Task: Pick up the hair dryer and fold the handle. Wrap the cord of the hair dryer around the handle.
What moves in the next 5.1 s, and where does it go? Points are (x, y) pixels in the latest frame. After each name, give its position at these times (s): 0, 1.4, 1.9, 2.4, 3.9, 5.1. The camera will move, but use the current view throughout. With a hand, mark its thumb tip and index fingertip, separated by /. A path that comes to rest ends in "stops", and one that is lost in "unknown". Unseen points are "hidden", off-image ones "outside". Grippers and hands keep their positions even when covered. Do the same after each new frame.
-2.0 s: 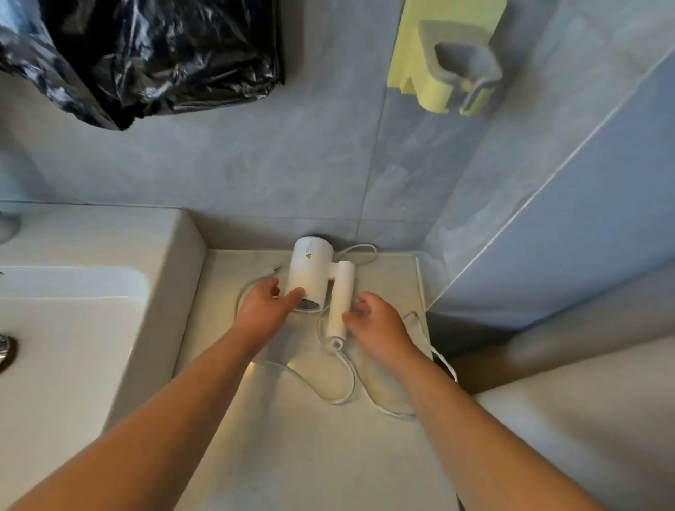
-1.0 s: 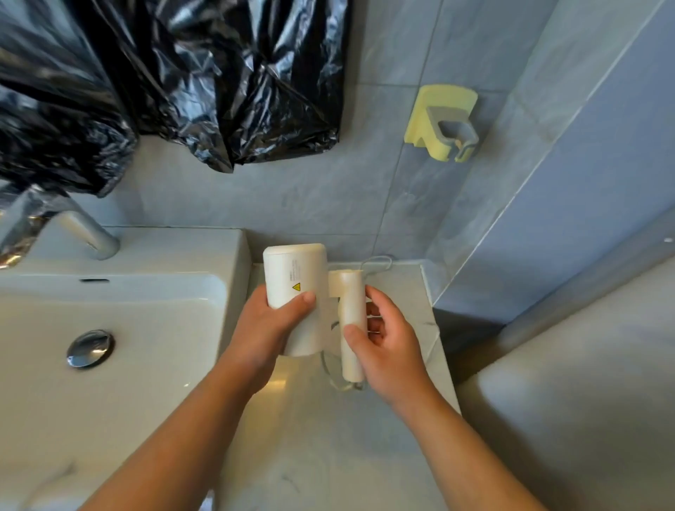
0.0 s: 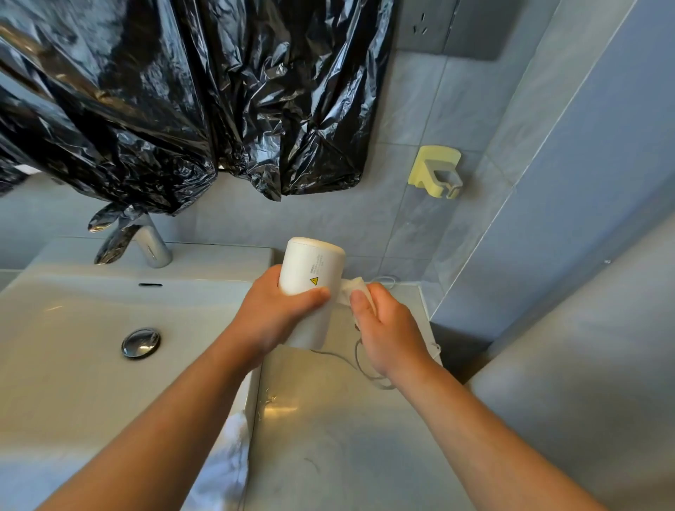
white hair dryer with cord: (319, 287) (301, 306) (296, 384) (326, 382) (391, 437) (387, 314)
left hand: (329, 293)/(317, 278) (315, 319)/(280, 248) (324, 322)/(308, 311) (325, 316)/(321, 313) (359, 447)/(336, 416) (395, 359)/(388, 350)
right hand: (354, 292)/(355, 309) (373, 306)/(387, 285) (373, 315)/(367, 295) (339, 389)/(349, 343) (427, 484)/(394, 403) (386, 342)/(384, 324)

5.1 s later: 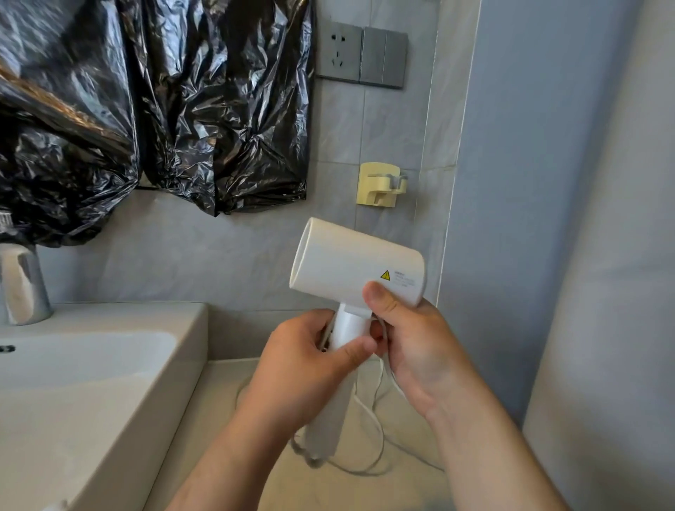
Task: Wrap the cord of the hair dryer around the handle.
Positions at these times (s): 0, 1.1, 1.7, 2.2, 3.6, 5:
white hair dryer with cord: (353, 278) (297, 296) (286, 330) (271, 323) (324, 318) (330, 288)
left hand: (377, 338)/(365, 339) (313, 310)/(305, 280) (254, 319)/(322, 292) (223, 300)/(304, 253) (326, 298)/(341, 293) (292, 304)/(306, 258)
right hand: (355, 289)/(350, 287) (352, 299)/(332, 288) (330, 293)/(305, 284) (316, 293)/(296, 269) (366, 281)/(360, 267) (376, 275)/(372, 276)

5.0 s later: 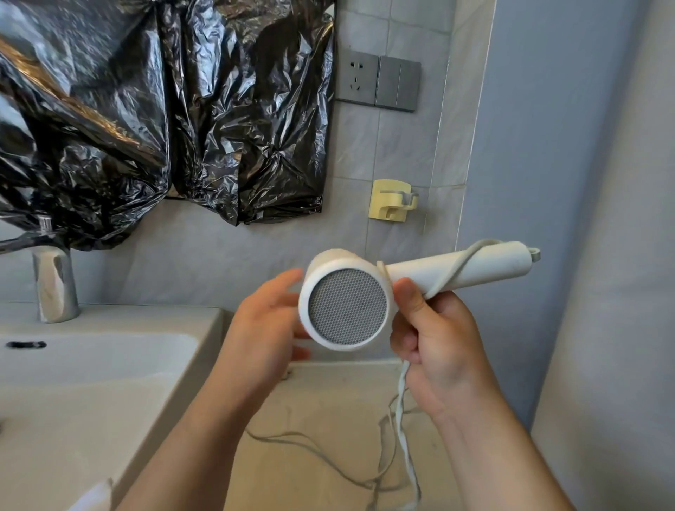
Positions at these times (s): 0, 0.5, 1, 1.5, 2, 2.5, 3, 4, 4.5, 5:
white hair dryer with cord: (352, 295) (334, 300) (321, 320) (353, 296) (318, 299) (314, 311) (314, 338) (319, 293) (279, 284) (314, 341)
left hand: (316, 309)/(330, 267) (344, 315)/(336, 282) (299, 273)/(347, 298) (363, 350)/(349, 277) (304, 291)/(336, 286) (290, 281)/(334, 291) (301, 300)/(338, 318) (334, 294)/(323, 292) (255, 258)/(290, 264) (296, 314)/(341, 319)
right hand: (396, 284)/(391, 285) (377, 298)/(368, 283) (343, 331)/(344, 312) (372, 295)/(369, 304) (356, 330)/(349, 295) (369, 380)/(361, 334) (448, 327)/(408, 333) (371, 304)/(365, 316) (350, 326)/(353, 359) (415, 367)/(397, 352)

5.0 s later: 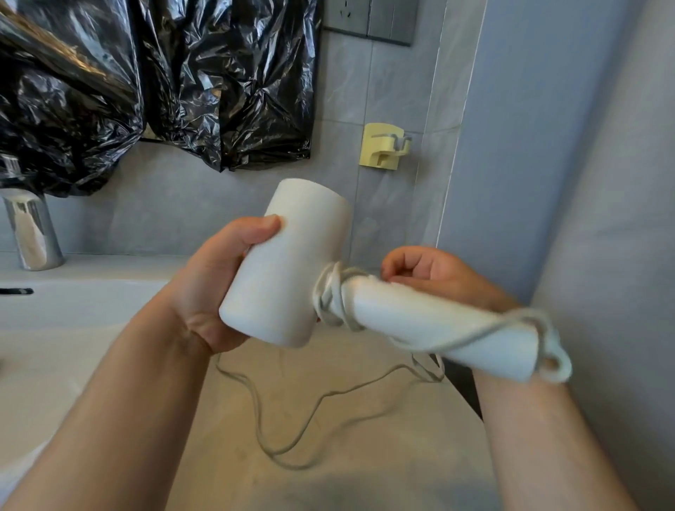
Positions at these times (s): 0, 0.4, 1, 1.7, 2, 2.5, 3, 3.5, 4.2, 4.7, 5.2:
white hair dryer with cord: (301, 270) (312, 294) (275, 219) (333, 229) (326, 220) (299, 243) (306, 249) (317, 254) (351, 248) (301, 219) (319, 228)
left hand: (280, 237)/(328, 252) (334, 286)/(332, 278) (271, 187)/(283, 199) (311, 277)/(319, 187) (350, 265)/(323, 190) (287, 204)/(303, 207) (274, 195)/(324, 232) (297, 217)/(313, 221) (356, 302)/(325, 189) (301, 239)/(306, 203) (293, 193)/(334, 220)
right hand: (399, 290)/(382, 283) (368, 294)/(359, 299) (346, 230)/(354, 252) (391, 219)/(391, 220) (390, 218)/(376, 214) (362, 235)/(353, 230) (360, 225)/(368, 230) (369, 226)/(359, 224) (395, 201)/(374, 215) (385, 219)/(368, 217) (384, 208)/(393, 199)

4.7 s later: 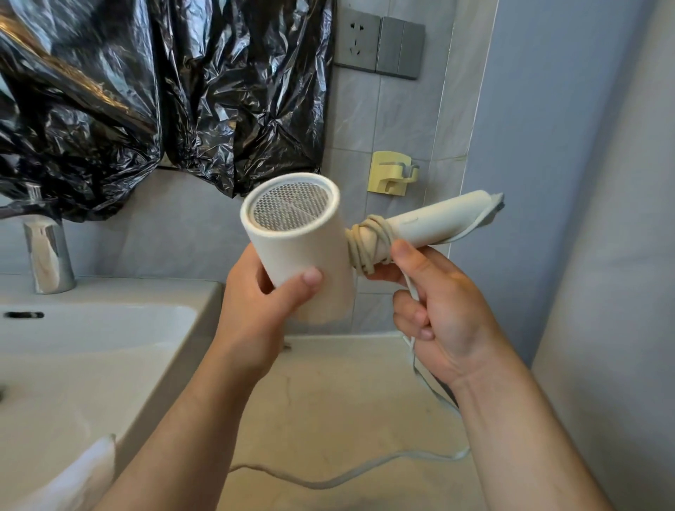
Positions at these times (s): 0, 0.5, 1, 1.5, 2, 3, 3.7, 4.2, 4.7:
white hair dryer with cord: (314, 251) (332, 259) (362, 275) (301, 257) (299, 282) (325, 275) (286, 250) (309, 331) (309, 268)
left hand: (315, 271)/(319, 234) (307, 225)/(346, 250) (369, 315)/(349, 216) (304, 262)/(300, 235) (276, 264)/(328, 256) (345, 298)/(316, 247) (280, 234)/(302, 223) (319, 344)/(343, 311) (333, 281)/(302, 248)
right hand: (398, 252)/(380, 248) (398, 241)/(406, 231) (432, 231)/(429, 250) (373, 258)/(366, 262) (361, 339)/(374, 332) (398, 269)/(394, 278) (376, 273)/(373, 295) (405, 342)/(411, 326) (386, 274)/(378, 271)

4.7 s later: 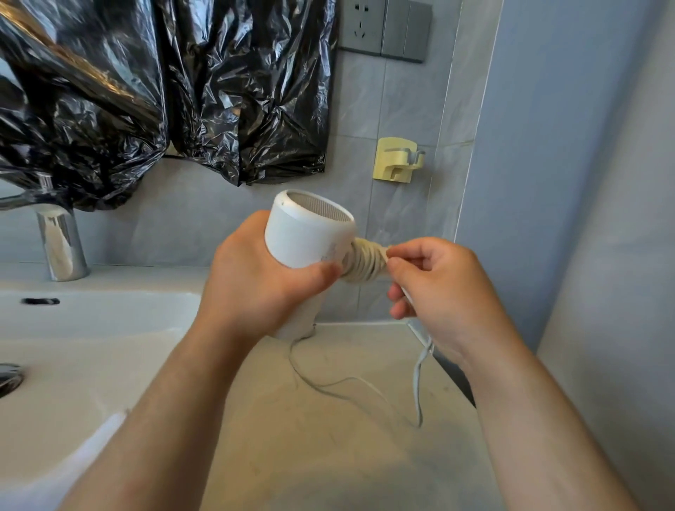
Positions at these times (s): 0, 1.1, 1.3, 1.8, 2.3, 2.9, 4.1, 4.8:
white hair dryer with cord: (314, 253) (295, 295) (319, 279) (313, 236) (316, 251) (344, 270) (345, 260) (334, 261)
left hand: (339, 265)/(308, 234) (316, 310)/(322, 264) (344, 303)/(330, 256) (342, 243)/(311, 208) (318, 231)/(323, 227) (346, 299)/(327, 212) (333, 305)/(333, 214) (351, 269)/(340, 239)
right hand: (391, 259)/(383, 256) (378, 315)/(387, 304) (381, 292)/(379, 289) (402, 241)/(402, 242) (411, 234)/(405, 217) (421, 233)/(425, 243) (428, 235)/(427, 249) (426, 231)/(416, 237)

